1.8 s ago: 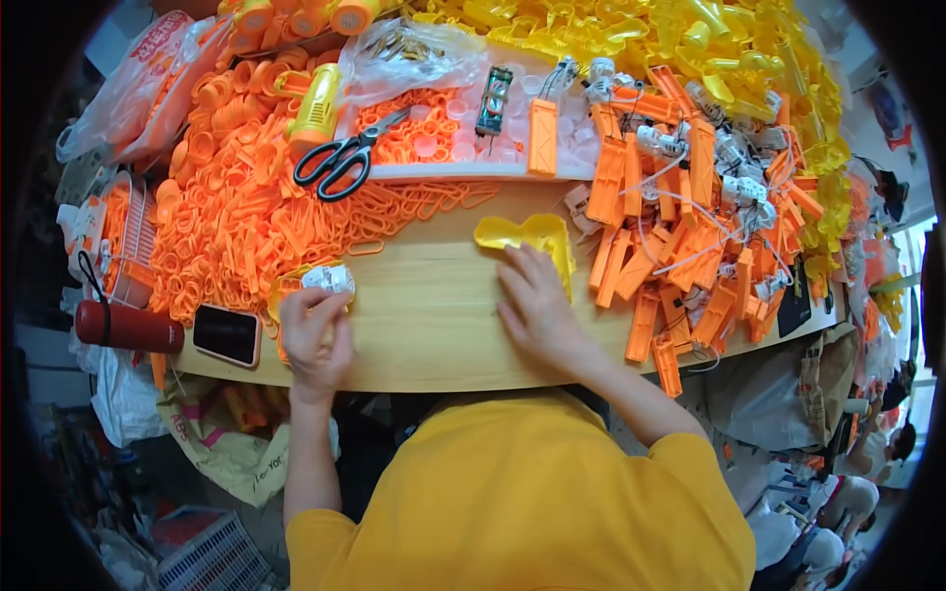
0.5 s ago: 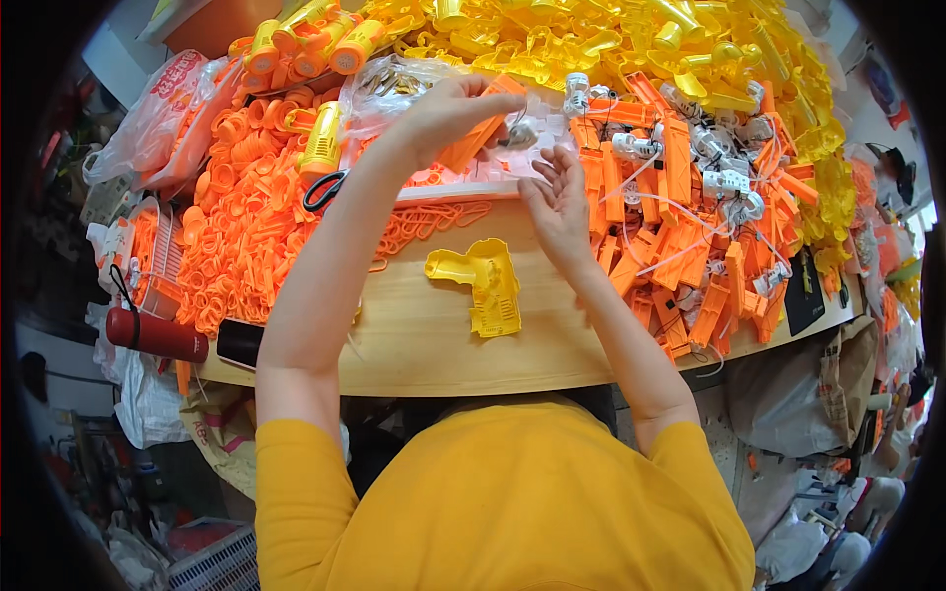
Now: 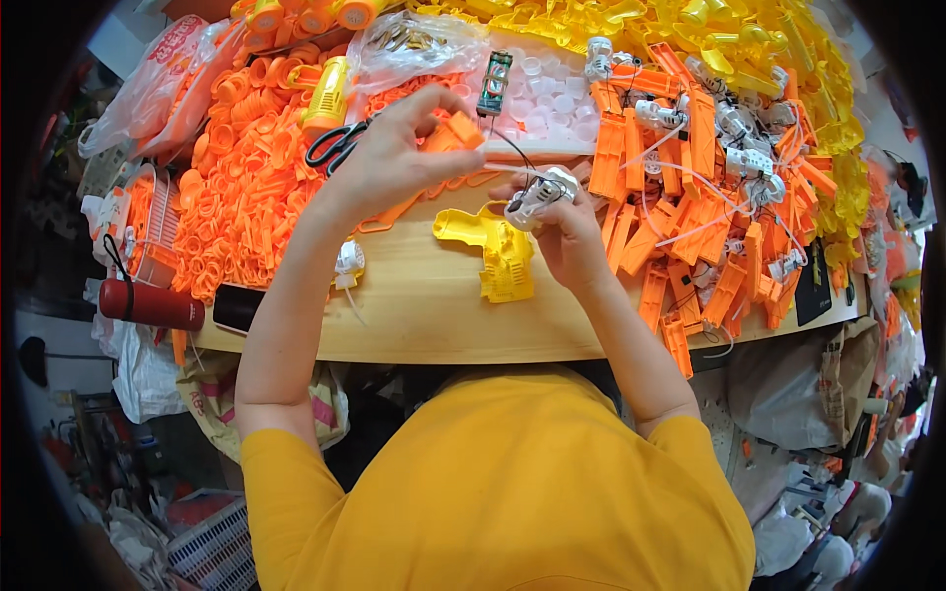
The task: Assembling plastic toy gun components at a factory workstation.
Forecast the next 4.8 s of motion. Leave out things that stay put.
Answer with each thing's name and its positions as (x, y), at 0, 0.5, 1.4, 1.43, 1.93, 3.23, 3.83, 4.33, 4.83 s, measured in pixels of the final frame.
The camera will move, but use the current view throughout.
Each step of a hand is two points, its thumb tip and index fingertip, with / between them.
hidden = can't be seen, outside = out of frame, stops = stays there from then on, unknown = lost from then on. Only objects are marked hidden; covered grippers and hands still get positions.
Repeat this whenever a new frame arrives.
yellow toy gun shell half: (495, 244) (495, 244) (495, 244) (495, 244) (495, 244) (495, 244) (495, 244) (506, 261) (513, 259)
orange battery holder grip: (443, 151) (440, 231) (479, 289) (479, 289) (470, 316) hidden (407, 295) (443, 293) (478, 292)
white motor pump with tube: (541, 197) (547, 234) (552, 248) (553, 248) (538, 247) (514, 221) (525, 232) (526, 229) (497, 233)
left hand: (479, 161)/(472, 126) (446, 242)/(449, 210) (499, 286)/(499, 298) (498, 285)/(500, 299) (518, 279)/(511, 283) (485, 244)/(481, 234) (498, 265)/(491, 258) (491, 262)/(488, 240) (494, 253)/(489, 222)
right hand: (541, 209)/(528, 176) (522, 233)/(547, 216) (571, 200)/(534, 225) (570, 201)/(534, 225) (561, 224)/(529, 228) (507, 188)/(500, 192) (528, 233)/(523, 217) (521, 240)/(539, 204) (525, 302)/(545, 222)

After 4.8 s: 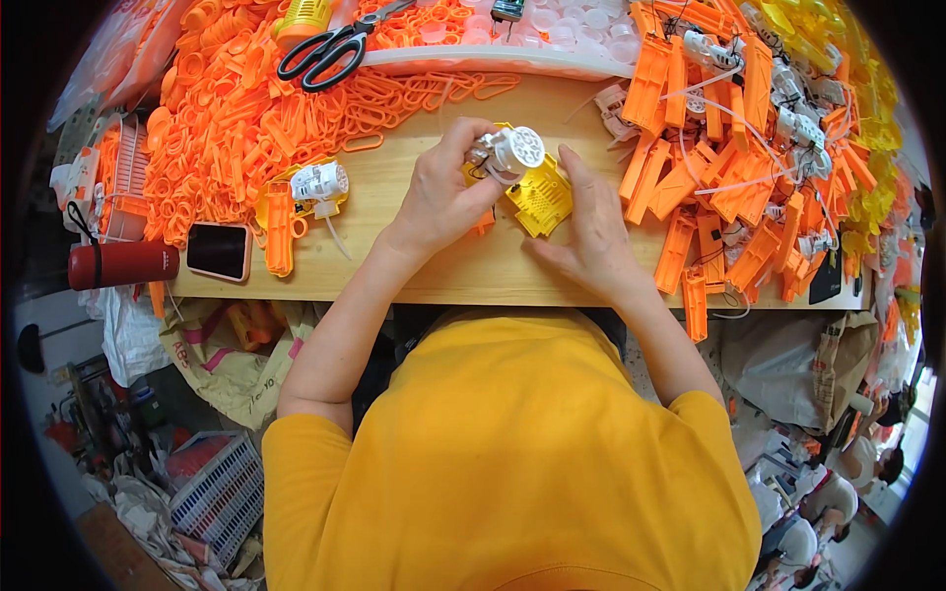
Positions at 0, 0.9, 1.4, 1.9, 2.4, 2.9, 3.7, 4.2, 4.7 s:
yellow toy gun shell half: (535, 189) (519, 167) (506, 219) (518, 192) (523, 201) (523, 208) (516, 200) (463, 147) (493, 161)
orange battery holder grip: (482, 222) (446, 250) (414, 239) hidden hidden hidden (379, 202) stops
white motor pump with tube: (508, 154) (485, 101) (528, 129) (499, 144) (503, 162) (509, 173) (519, 166) (512, 160) (509, 163)
left hand: (503, 178)/(499, 141) (503, 123)/(485, 99) (520, 158)/(517, 113) (499, 179)/(489, 132) (500, 193)/(494, 145) (502, 201)/(500, 149) (505, 177)/(518, 143) (497, 202)/(501, 186) (481, 162)/(478, 166)
right hand: (535, 235)/(566, 146) (540, 170)/(561, 107) (499, 186)/(518, 135) (500, 196)/(546, 118) (497, 210)/(536, 122) (476, 214)/(534, 139) (532, 183)/(536, 159) (514, 177)/(525, 163) (518, 182)/(524, 163)

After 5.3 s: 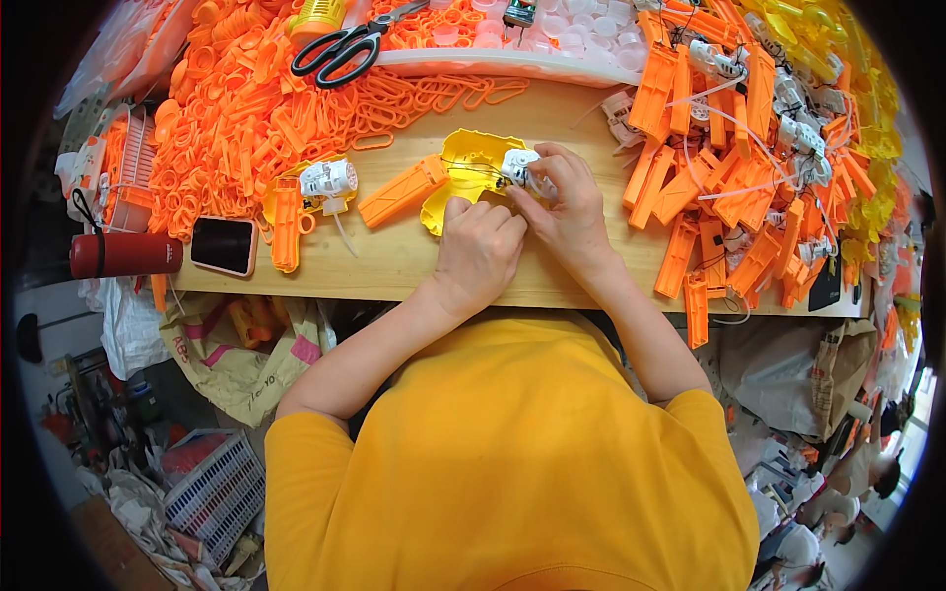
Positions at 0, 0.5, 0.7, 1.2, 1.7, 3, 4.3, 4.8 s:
yellow toy gun shell half: (473, 170) (497, 160) (500, 159) (499, 182) (494, 181) hidden (500, 169) (501, 168)
orange battery holder grip: (402, 191) (402, 191) (393, 197) (409, 217) (424, 238) (468, 178) (497, 167) (497, 179)
left hand: (520, 235)/(521, 226) (495, 174)/(490, 172) (497, 169)/(488, 167) (494, 172)/(481, 162) (500, 165)/(483, 150) (479, 159)/(482, 137) (486, 178)/(499, 138) (479, 172)/(490, 139)

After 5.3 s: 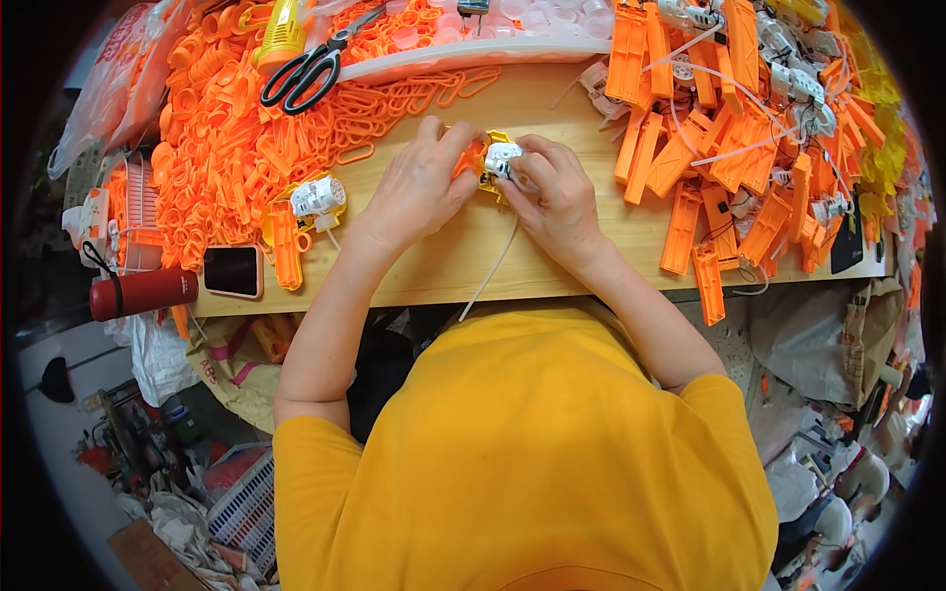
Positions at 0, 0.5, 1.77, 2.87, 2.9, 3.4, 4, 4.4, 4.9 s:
yellow toy gun shell half: (481, 163) (489, 162) (387, 148) (401, 157) (400, 156) (411, 132) (398, 170) stops
orange battery holder grip: (464, 165) (460, 173) (453, 187) stops
white motor pump with tube: (500, 162) (506, 163) (452, 139) (462, 153) (461, 153) (462, 140) (450, 133) stops
green battery pack tester: (473, 6) (473, 6) (473, 6) (473, 6) (473, 6) (473, 6) outside (395, 74) (413, 74)
left hand: (467, 170)/(474, 136) (466, 172)/(469, 137) (405, 12)/(409, 7) (469, 204)/(468, 198) (469, 203)/(469, 197) (478, 174)/(470, 165) outside (439, 66)/(398, 66) (460, 73)/(413, 78)

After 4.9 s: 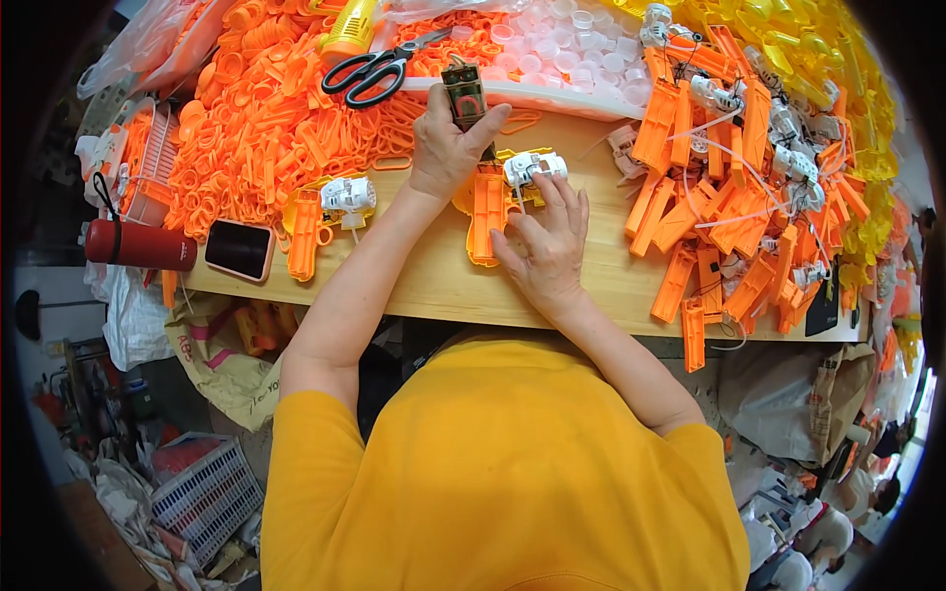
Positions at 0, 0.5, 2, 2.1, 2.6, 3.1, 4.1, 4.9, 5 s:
orange ring trigger: (513, 211) (514, 210) (490, 186) (490, 186) (490, 186) (490, 186) (490, 186) hidden hidden
green battery pack tester: (467, 100) (485, 91) (567, 45) stops
black-handled scissors: (377, 71) (377, 71) (383, 67) (377, 70) (423, 292) (458, 313) (393, 63) stops
small translucent plastic cap: hidden hidden hidden hidden hidden hidden hidden (544, 149) (552, 170)
left hand: (513, 111)/(466, 105) (527, 104)/(481, 88) (375, 75)/(362, 55) (369, 83)/(354, 61) (412, 332)/(415, 282) (445, 350)/(446, 310) (394, 70)/(384, 56) (513, 223)/(519, 214) (518, 205)/(519, 196)
right hand: (499, 234)/(515, 221) (500, 232)/(516, 220) (476, 209)/(501, 189) (486, 218)/(511, 198) (521, 267)/(529, 269) unknown

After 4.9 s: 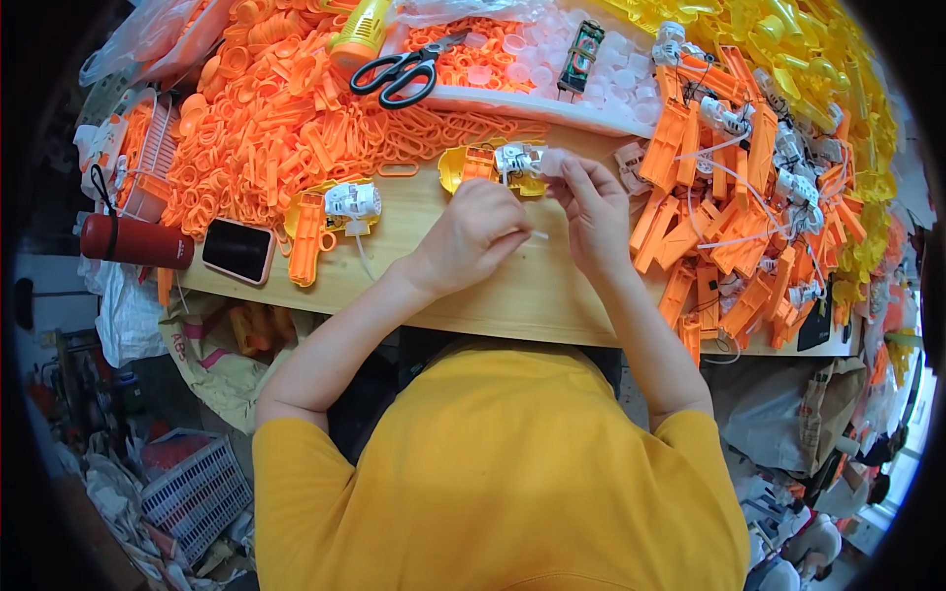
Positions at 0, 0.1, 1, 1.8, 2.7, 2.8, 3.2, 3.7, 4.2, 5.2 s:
yellow toy gun shell half: (466, 167) (466, 167) (466, 167) (466, 167) (468, 162) (469, 162) (470, 160) (503, 185) (476, 179) (397, 157)
orange battery holder grip: (477, 168) (477, 168) (477, 168) (477, 168) (475, 213) (475, 217) (474, 233) (459, 243) hidden hidden
white motor pump with tube: (522, 160) (522, 160) (522, 160) (522, 160) (522, 160) (522, 160) (512, 157) (517, 176) (522, 179) (446, 145)
small translucent plastic cap: (553, 163) (559, 184) (550, 203) (526, 221) (523, 194) (523, 192) (502, 192) (512, 192) (527, 201) hidden
left hand: (519, 235)/(525, 227) (525, 218)/(527, 210) (537, 213)/(532, 204) (522, 237)/(538, 204) (523, 206)/(533, 176) (522, 206)/(530, 173) (512, 204)/(515, 174) (506, 205)/(515, 181) (520, 206)/(530, 194) (453, 188)/(465, 170)
right hand: (567, 162)/(557, 159) (576, 182)/(564, 178) (566, 212)/(559, 202) (546, 236)/(538, 224) (560, 231)/(563, 233) (564, 229)/(564, 223) (556, 189)/(522, 144) (540, 204)/(514, 166) (534, 203)/(507, 167) (472, 176)/(452, 141)

